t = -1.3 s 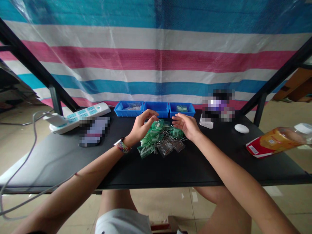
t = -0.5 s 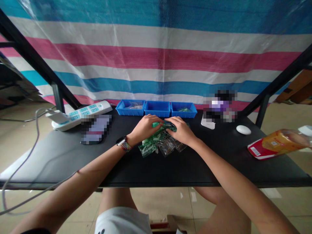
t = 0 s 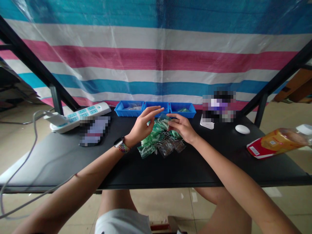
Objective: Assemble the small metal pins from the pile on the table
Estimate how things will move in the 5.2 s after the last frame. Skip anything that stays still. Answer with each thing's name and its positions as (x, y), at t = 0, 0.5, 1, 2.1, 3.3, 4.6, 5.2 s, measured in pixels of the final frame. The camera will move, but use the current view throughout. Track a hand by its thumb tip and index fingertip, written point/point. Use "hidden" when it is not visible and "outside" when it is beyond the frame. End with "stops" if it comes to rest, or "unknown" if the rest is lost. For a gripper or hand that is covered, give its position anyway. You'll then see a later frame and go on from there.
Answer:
small green plastic packet: (165, 124) (165, 120) (170, 114) hidden hidden hidden hidden
small green plastic packet: hidden hidden hidden (162, 128) (164, 118) (162, 119) hidden
left hand: (156, 119)/(164, 111) (162, 121)/(162, 122) (160, 117)/(161, 116) (162, 131)/(165, 130) (160, 122)/(164, 112) (164, 123)/(162, 120) (159, 120)/(160, 120)
right hand: (167, 123)/(167, 117) (171, 117)/(167, 119) (173, 116)/(174, 117) (167, 131)/(165, 127) (169, 118)/(168, 113) (165, 123)/(167, 123) (170, 121)/(171, 122)

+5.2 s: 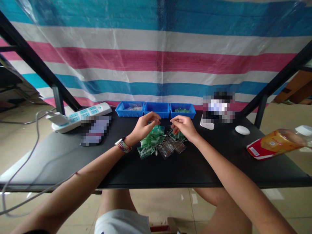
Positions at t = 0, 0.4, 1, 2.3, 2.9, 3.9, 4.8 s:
small green plastic packet: hidden (178, 132) (177, 133) (165, 122) (164, 122) hidden hidden
left hand: (159, 121)/(160, 120) (159, 129)/(163, 128) (164, 134)/(165, 130) (164, 123)/(162, 122) (162, 124)/(165, 122) (162, 129)/(165, 127) (163, 131)/(165, 130)
right hand: (170, 121)/(171, 123) (183, 117)/(181, 117) (176, 128)/(176, 128) (171, 119)/(169, 121) (171, 117)/(166, 117) (177, 123)/(178, 124) (180, 126)/(184, 126)

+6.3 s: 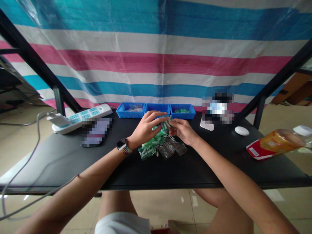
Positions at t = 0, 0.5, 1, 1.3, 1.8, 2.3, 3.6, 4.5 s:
small green plastic packet: hidden hidden (181, 131) (180, 131) (177, 121) (166, 124) (172, 112) hidden
left hand: (161, 125)/(169, 120) (165, 123)/(162, 124) (162, 122)/(162, 122) (164, 132)/(167, 132) (164, 128)/(170, 119) (163, 122)/(163, 117) (162, 120)/(162, 114) (159, 128)/(165, 120)
right hand: (169, 122)/(169, 125) (167, 123)/(169, 125) (178, 116)/(178, 118) (179, 135)/(179, 130) (177, 121)/(177, 121) (171, 119)/(169, 122) (175, 115)/(177, 115) (167, 128)/(164, 129)

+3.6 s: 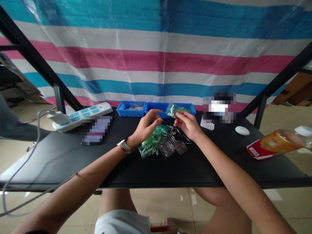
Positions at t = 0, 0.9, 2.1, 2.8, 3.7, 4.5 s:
small green plastic packet: hidden (163, 127) (164, 123) (195, 119) (194, 113) hidden
left hand: (162, 119)/(163, 113) (159, 127)/(166, 119) (163, 125)/(164, 125) (162, 120)/(160, 124) (160, 127)/(163, 127) (158, 128)/(162, 126)
right hand: (176, 114)/(178, 114) (168, 127)/(164, 127) (170, 120)/(168, 117) (174, 117)/(175, 117) (196, 113)/(193, 112) (164, 128)/(160, 123)

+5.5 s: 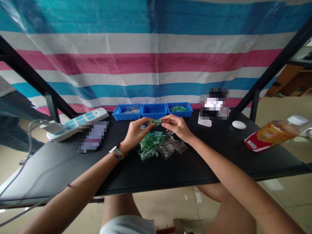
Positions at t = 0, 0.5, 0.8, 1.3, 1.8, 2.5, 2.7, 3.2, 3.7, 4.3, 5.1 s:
small green plastic packet: (156, 122) (158, 124) (156, 119) (176, 102) hidden hidden hidden hidden hidden hidden hidden
left hand: (155, 125)/(155, 123) (151, 125)/(157, 119) (154, 124)/(153, 124) (153, 123)/(155, 124) (152, 132)/(155, 131) (152, 127)/(155, 123) (154, 128)/(161, 117) (156, 127)/(155, 127) (154, 128)/(160, 123) (153, 123)/(153, 119) (151, 133)/(157, 134)
right hand: (161, 125)/(160, 122) (161, 123)/(162, 124) (164, 120)/(160, 119) (172, 109)/(174, 111) (160, 134)/(158, 131) (162, 124)/(162, 128) (164, 118)/(164, 123) (160, 123)/(159, 125) (160, 123)/(161, 126) (160, 123)/(163, 125) (159, 140)/(157, 136)

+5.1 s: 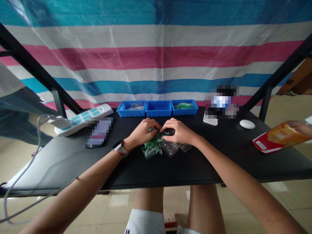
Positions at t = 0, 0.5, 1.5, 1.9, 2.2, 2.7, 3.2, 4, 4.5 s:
small green plastic packet: hidden (158, 132) (159, 121) (162, 123) (159, 118) (176, 105) (181, 104) stops
left hand: (155, 130)/(161, 132) (155, 126)/(161, 128) (160, 125)/(158, 127) (155, 127)/(165, 122) (158, 122)/(157, 120) (157, 120)/(157, 115) (158, 129)/(162, 129) stops
right hand: (163, 137)/(161, 134) (164, 130)/(163, 134) (166, 120)/(163, 121) (167, 120)/(167, 123) (166, 120)/(166, 123) (173, 110)/(174, 111) (172, 124)/(169, 123) (175, 126)/(174, 127) (175, 127)/(170, 126)

